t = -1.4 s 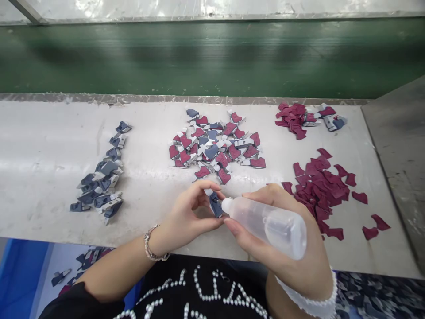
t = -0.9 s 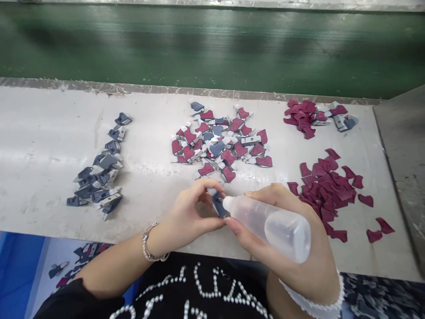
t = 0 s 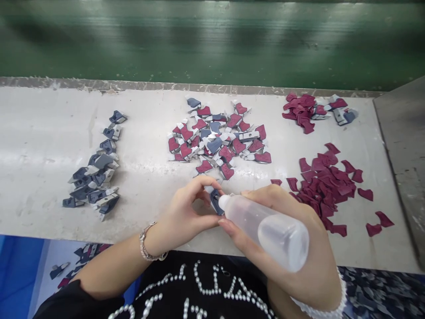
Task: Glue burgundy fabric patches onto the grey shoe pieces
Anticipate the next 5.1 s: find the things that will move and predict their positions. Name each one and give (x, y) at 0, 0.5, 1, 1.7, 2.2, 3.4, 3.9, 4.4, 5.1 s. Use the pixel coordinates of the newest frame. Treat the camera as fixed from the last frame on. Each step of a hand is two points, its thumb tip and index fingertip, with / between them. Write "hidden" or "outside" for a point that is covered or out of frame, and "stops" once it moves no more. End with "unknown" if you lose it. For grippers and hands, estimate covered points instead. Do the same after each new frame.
clear plastic glue bottle: (266, 229) (271, 244) (278, 257) (284, 240) (323, 229) (250, 196) stops
grey shoe piece: (216, 200) (218, 200) (217, 198) (218, 200) (213, 203) (209, 215) (221, 225) (232, 232) (235, 253)
burgundy fabric patch: hidden hidden hidden hidden hidden (242, 227) (247, 259) (237, 237) (238, 258)
left hand: (226, 218)/(221, 192) (224, 216)/(221, 191) (224, 212)/(219, 190) (226, 212)/(220, 191) (229, 226)/(215, 194) (214, 224)/(207, 210) (226, 233)/(217, 225) (234, 242)/(232, 236) (242, 271)/(238, 256)
right hand: (227, 217)/(246, 223) (225, 231)/(238, 222) (230, 239)/(248, 234) (236, 226)/(254, 227) (276, 231)/(284, 194) (247, 228)/(246, 233) (254, 256)/(246, 235) (245, 236)/(250, 244) (244, 247)/(238, 248)

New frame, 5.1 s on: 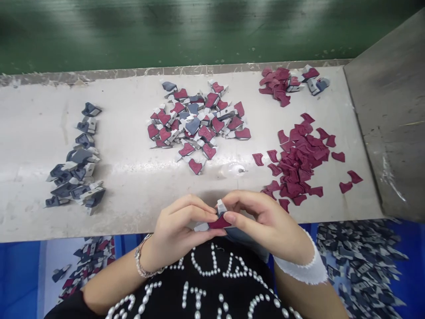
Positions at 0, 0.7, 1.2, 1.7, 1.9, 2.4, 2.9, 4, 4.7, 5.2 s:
clear plastic glue bottle: (233, 170) (233, 170) (233, 170) (233, 170) (233, 170) (233, 170) (233, 170) (287, 200) (255, 203) (247, 205)
grey shoe piece: (216, 219) (218, 225) (212, 209) (219, 219) (217, 221) (213, 209) hidden hidden hidden hidden
grey shoe piece: (94, 198) (94, 198) (94, 198) (94, 198) (94, 198) (94, 198) (86, 198) (206, 179) (208, 193) (207, 194)
burgundy fabric patch: (218, 223) (220, 231) (212, 214) hidden hidden hidden hidden hidden hidden hidden
right hand: (223, 212)/(219, 215) (228, 223)/(223, 224) (218, 221)/(211, 202) (231, 232)/(220, 218) (222, 231)/(221, 231) (213, 213)/(208, 219) unknown

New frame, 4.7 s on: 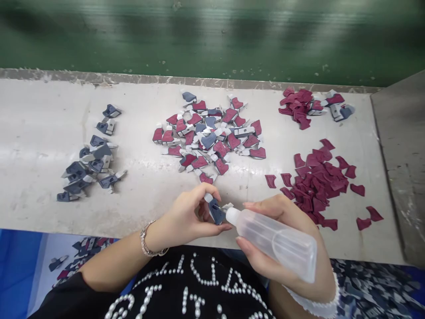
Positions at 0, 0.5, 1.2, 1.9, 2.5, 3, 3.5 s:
clear plastic glue bottle: (274, 241) (267, 244) (261, 268) (278, 274) (289, 272) (312, 257) (335, 243)
left hand: (229, 229)/(217, 204) (229, 233)/(218, 206) (223, 229)/(217, 203) (222, 220)/(215, 202) (226, 227)/(217, 204) (227, 227)/(215, 204) (225, 241)/(209, 204)
right hand: (236, 236)/(248, 216) (230, 232)/(243, 217) (221, 244)/(235, 247) (233, 249)/(252, 252) (239, 242)/(250, 236) unknown

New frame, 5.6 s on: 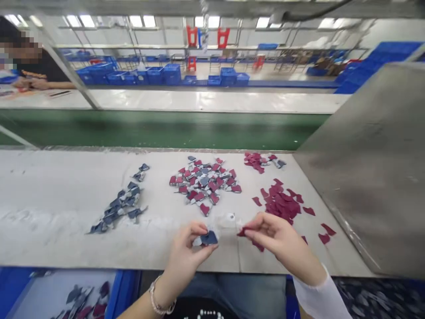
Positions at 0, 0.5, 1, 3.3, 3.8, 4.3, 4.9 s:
grey shoe piece: (207, 238) (216, 237) (217, 242) (198, 205) (196, 198) hidden hidden
grey shoe piece: (136, 213) (136, 213) (136, 213) (136, 213) (136, 213) (149, 213) (165, 213)
burgundy fabric patch: (242, 232) (219, 237) (219, 240) (198, 206) (198, 200) hidden hidden
left hand: (215, 242)/(205, 236) (220, 246)/(214, 236) (222, 255)/(216, 243) (201, 207)/(198, 201) (202, 205)/(201, 194) (189, 188)/(171, 165) (162, 217)/(168, 201)
right hand: (239, 225)/(243, 227) (222, 238)/(227, 239) (223, 240)/(220, 234) unknown

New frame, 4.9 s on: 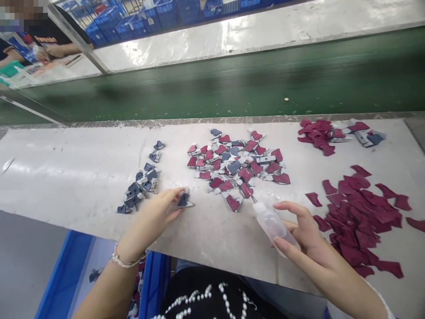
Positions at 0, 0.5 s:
clear plastic glue bottle: (274, 228) (311, 254)
grey shoe piece: (184, 200) (205, 204)
left hand: (180, 207)/(186, 188) (203, 210)/(210, 202)
right hand: (277, 232)/(270, 205) (306, 272)/(285, 237)

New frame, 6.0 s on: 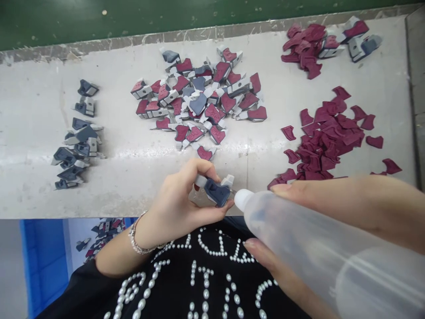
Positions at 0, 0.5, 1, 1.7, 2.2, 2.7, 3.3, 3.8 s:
clear plastic glue bottle: hidden hidden (366, 240) (245, 156) stops
grey shoe piece: (216, 191) (214, 189) (203, 186) (202, 182) (211, 183) (215, 185) (228, 194) (228, 204)
burgundy fabric patch: (288, 133) (288, 133) (288, 133) (288, 133) (311, 108) (270, 207) (242, 202) (243, 211)
left hand: (228, 204)/(215, 180) (229, 208)/(214, 180) (223, 210)/(206, 179) (213, 193)/(200, 180) (217, 192)/(209, 181) (220, 193)/(210, 185) (235, 208)/(230, 198) (233, 220)/(228, 207)

